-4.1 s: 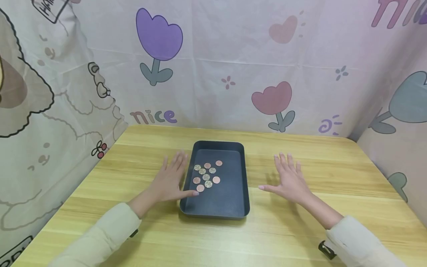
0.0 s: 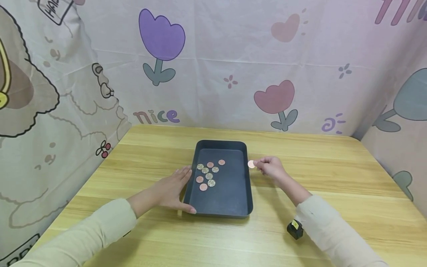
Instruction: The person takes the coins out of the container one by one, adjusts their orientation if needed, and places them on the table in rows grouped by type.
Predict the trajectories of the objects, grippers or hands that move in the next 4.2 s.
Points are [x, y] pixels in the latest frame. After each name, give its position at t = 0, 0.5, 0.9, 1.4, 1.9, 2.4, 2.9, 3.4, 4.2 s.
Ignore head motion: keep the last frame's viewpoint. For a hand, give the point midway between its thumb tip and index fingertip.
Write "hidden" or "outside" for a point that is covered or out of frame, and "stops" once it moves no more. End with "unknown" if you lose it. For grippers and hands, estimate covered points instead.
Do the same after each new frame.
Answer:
copper coin: [252, 164] [258, 171] stops
right hand: [252, 166] [258, 173] [259, 175] [259, 167] [240, 159] [215, 171] [206, 184] stops

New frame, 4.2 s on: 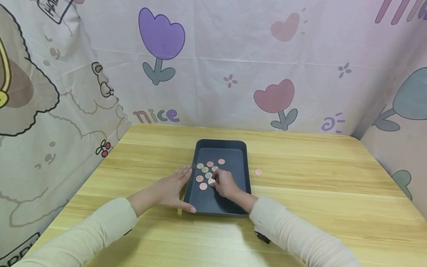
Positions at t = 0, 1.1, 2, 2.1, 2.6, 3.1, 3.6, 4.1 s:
silver coin: [211, 182] [225, 174] [257, 180] [258, 182] [261, 188] stops
right hand: [207, 183] [223, 174] [257, 181] [258, 184] [261, 189] [256, 177] [230, 170] [206, 175]

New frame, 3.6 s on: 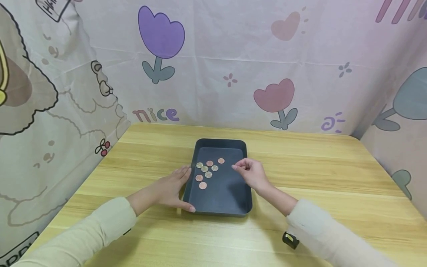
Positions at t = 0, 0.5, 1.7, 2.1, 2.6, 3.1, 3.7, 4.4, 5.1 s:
copper coin: [203, 185] [203, 185] [204, 187] [207, 186] [224, 176] [254, 165] [270, 170] [272, 172] hidden
right hand: [230, 169] [206, 175] [199, 188] [205, 186] [223, 176] [255, 167] [270, 171] [273, 174] [260, 165]

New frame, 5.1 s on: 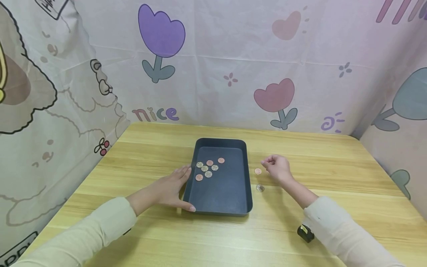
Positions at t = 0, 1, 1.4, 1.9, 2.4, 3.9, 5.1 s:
silver coin: [208, 174] [208, 174] [208, 174] [208, 174] [210, 176] [246, 169] [273, 189]
right hand: [261, 164] [213, 171] [204, 173] [204, 175] [205, 176] [246, 170] [273, 190]

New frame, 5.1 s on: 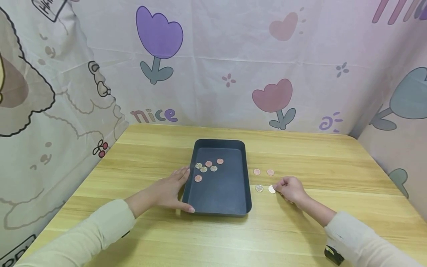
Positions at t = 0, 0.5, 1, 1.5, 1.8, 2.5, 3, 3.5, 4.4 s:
silver coin: [213, 168] [213, 168] [213, 168] [213, 168] [213, 168] [213, 168] [214, 170] [216, 173] [228, 170]
right hand: [272, 190] [272, 187] [251, 175] [224, 167] [215, 163] [209, 168] [209, 172] [212, 173] [227, 170]

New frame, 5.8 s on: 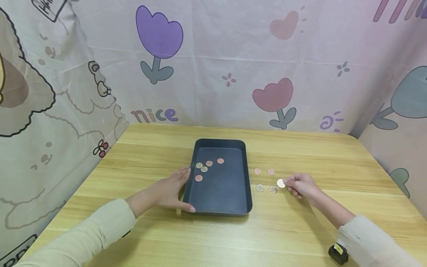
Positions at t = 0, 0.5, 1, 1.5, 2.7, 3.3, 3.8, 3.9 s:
silver coin: [281, 183] [290, 191] stops
right hand: [281, 186] [290, 194] [290, 189] [275, 173] [210, 143] [201, 148] [204, 162] [204, 163]

